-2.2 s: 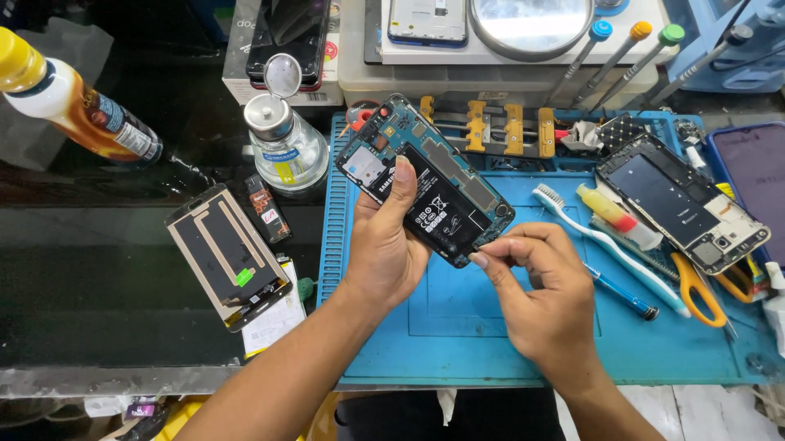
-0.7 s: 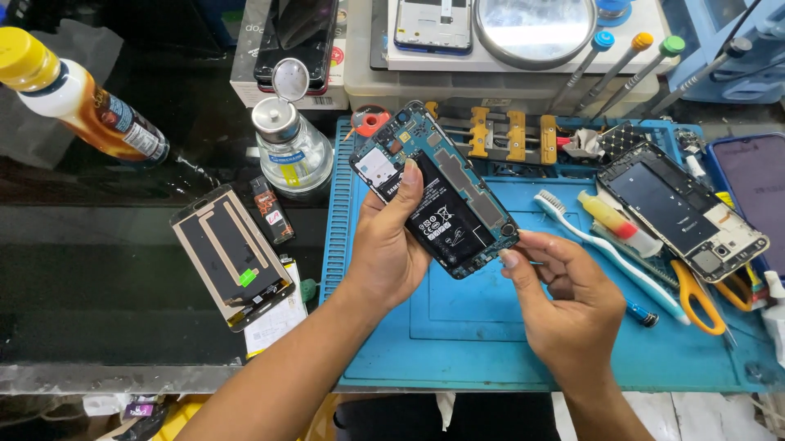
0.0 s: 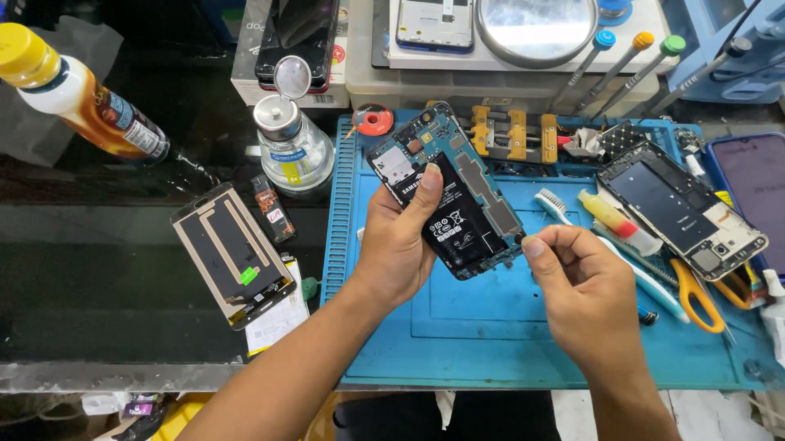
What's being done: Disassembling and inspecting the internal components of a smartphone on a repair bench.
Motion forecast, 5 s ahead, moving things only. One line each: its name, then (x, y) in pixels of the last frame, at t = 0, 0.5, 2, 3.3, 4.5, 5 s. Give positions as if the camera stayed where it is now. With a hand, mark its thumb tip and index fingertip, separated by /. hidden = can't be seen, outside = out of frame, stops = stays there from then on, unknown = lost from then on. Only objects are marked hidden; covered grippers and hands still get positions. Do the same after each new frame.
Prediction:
phone chassis with Samsung battery: (444, 194) (444, 195) (469, 178) (438, 228) (435, 323) (435, 323)
blue phone motherboard: (473, 181) (474, 181) (503, 168) (638, 243) (467, 256) (468, 200)
left hand: (434, 174)/(444, 153) (433, 172)/(442, 155) (508, 228)/(448, 147) (461, 245)/(435, 177) (521, 273)/(476, 237) (474, 216)/(477, 201)
right hand: (527, 243)/(523, 251) (528, 245)/(524, 255) (563, 236)/(553, 241) (690, 309)/(685, 295) (504, 347)/(512, 318) (533, 283)/(531, 259)

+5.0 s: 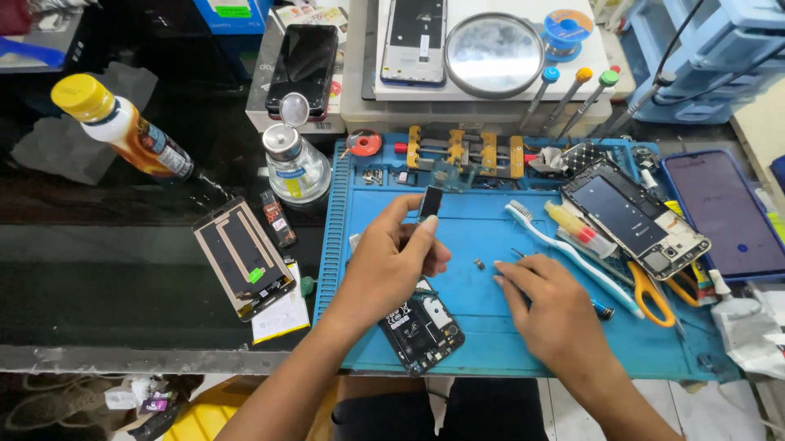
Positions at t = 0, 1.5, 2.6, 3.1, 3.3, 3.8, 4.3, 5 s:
blue phone motherboard: (430, 208) (481, 190) (475, 190) (481, 188) (486, 188) (487, 188) (491, 189) (488, 195)
square rear camera module: hidden (554, 177) hidden (496, 193) hidden hidden hidden (498, 199)
left hand: (433, 220)/(440, 210) (487, 194)/(494, 202) (488, 181)/(486, 220) (485, 177)/(485, 216) (481, 181)/(489, 184) (485, 182)/(483, 199) (486, 187)/(481, 203) (477, 185)/(484, 200)
right hand: (498, 283)/(496, 262) (539, 194)/(573, 149) (493, 215)/(521, 151) (507, 204)/(526, 140) (505, 203)/(524, 141) (504, 204)/(518, 145) (503, 205)/(519, 147) (508, 210)/(529, 149)

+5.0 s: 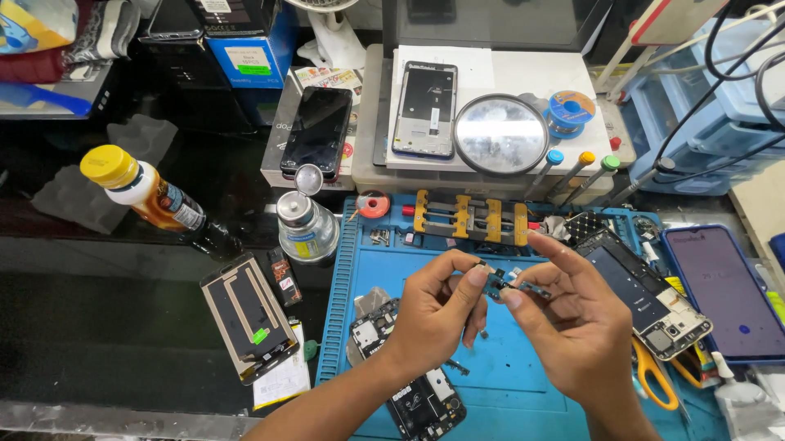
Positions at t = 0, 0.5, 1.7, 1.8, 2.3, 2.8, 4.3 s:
blue phone motherboard: (493, 281) (492, 281) (492, 280) (492, 280) (492, 280) (490, 298) (493, 302)
left hand: (483, 273)/(489, 285) (496, 281)/(491, 294) (497, 282)/(494, 294) (494, 280)/(483, 302) (492, 278)/(464, 304) (490, 303)/(501, 292) (505, 310)/(501, 288)
right hand: (512, 296)/(533, 237) (515, 296)/(535, 230) (515, 292)/(541, 229) (511, 296)/(540, 231) (507, 297)/(533, 236) (519, 309)/(560, 251) (524, 312)/(558, 258)

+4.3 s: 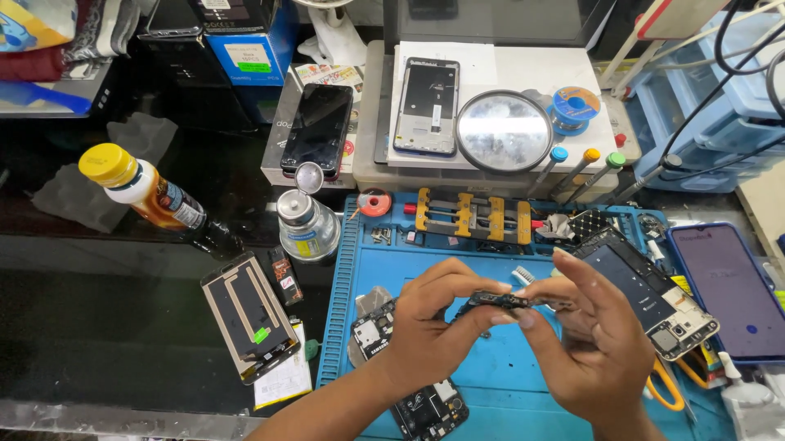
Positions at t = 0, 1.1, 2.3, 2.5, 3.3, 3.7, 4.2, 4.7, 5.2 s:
blue phone motherboard: (495, 300) (454, 283) (475, 333) (475, 334) (472, 333) (469, 338) (473, 332) stops
tiny front camera module: (485, 334) hidden (525, 271) (521, 274) (508, 273) hidden hidden hidden hidden
left hand: (508, 309)/(504, 287) (425, 218)/(493, 226) (518, 317)/(529, 296) (515, 315)/(529, 296) (514, 312)/(524, 298) (513, 310)/(522, 299) (507, 315)/(503, 311) (502, 313)/(504, 308) (507, 309)/(505, 306)
right hand: (527, 310)/(562, 256) (494, 333)/(481, 316) (534, 281)/(540, 262) (533, 285)/(536, 272) (522, 288)/(518, 273) (517, 283)/(515, 272) (512, 280)/(510, 257) stops

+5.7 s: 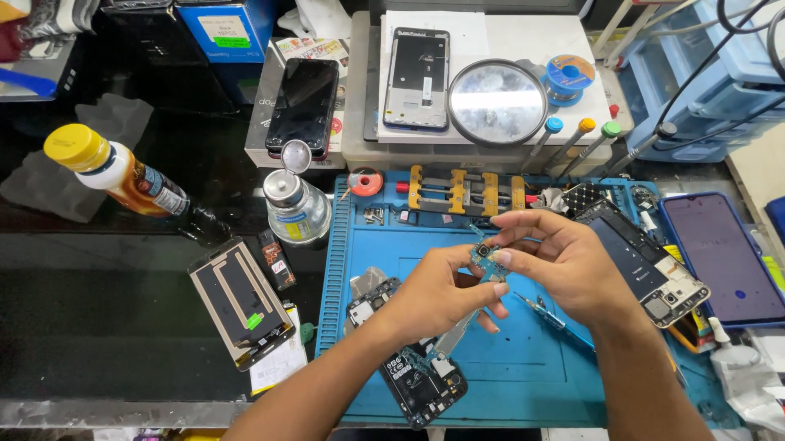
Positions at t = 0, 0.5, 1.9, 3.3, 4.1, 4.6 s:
phone chassis with Samsung battery: (408, 358) (408, 358) (411, 357) (363, 337) (388, 287) (436, 234)
blue phone motherboard: (469, 309) (471, 311) (525, 217) (525, 221) (542, 206) (552, 202)
square rear camera module: (483, 250) (488, 253) (515, 153) (511, 157) (535, 143) (513, 156)
left hand: (506, 288)/(509, 279) (513, 294)/(505, 284) (412, 309)/(352, 259) (386, 380)/(344, 320) (359, 281)/(410, 260) (443, 227)/(437, 208)
right hand: (499, 258)/(496, 219) (515, 249)/(507, 201) (531, 243)/(533, 203) (529, 242)/(526, 205) (546, 231)/(546, 193) (556, 223)/(555, 189)

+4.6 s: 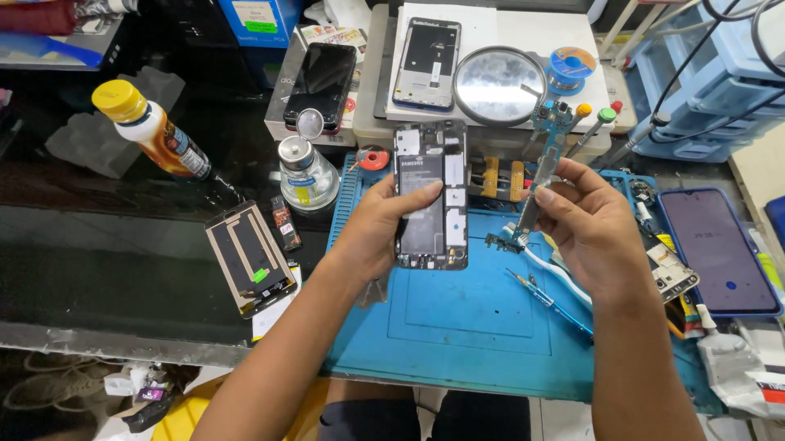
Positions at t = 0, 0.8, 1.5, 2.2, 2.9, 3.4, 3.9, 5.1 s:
phone chassis with Samsung battery: (430, 196) (442, 202) (441, 205) (447, 207) (448, 207) (449, 210) (457, 215) (493, 247)
blue phone motherboard: (542, 175) (493, 200) (488, 205) (480, 204) (476, 203) (473, 205) (481, 212) (514, 248)
square rear camera module: (507, 130) (475, 147) (466, 154) (456, 153) (449, 154) (446, 158) (457, 164) hidden
left hand: (437, 187)/(434, 176) (415, 160)/(468, 173) (410, 162)/(465, 170) (436, 180)/(457, 180) (458, 205)/(459, 184) (474, 226)/(466, 191) (478, 233)/(470, 198) (504, 274)/(499, 238)
right hand: (544, 195)/(546, 165) (493, 222)/(495, 191) (489, 226)/(494, 196) (479, 225)/(487, 191) (478, 222)/(486, 191) (476, 222)/(484, 189) (493, 212)/(495, 176) (503, 213)/(509, 192)

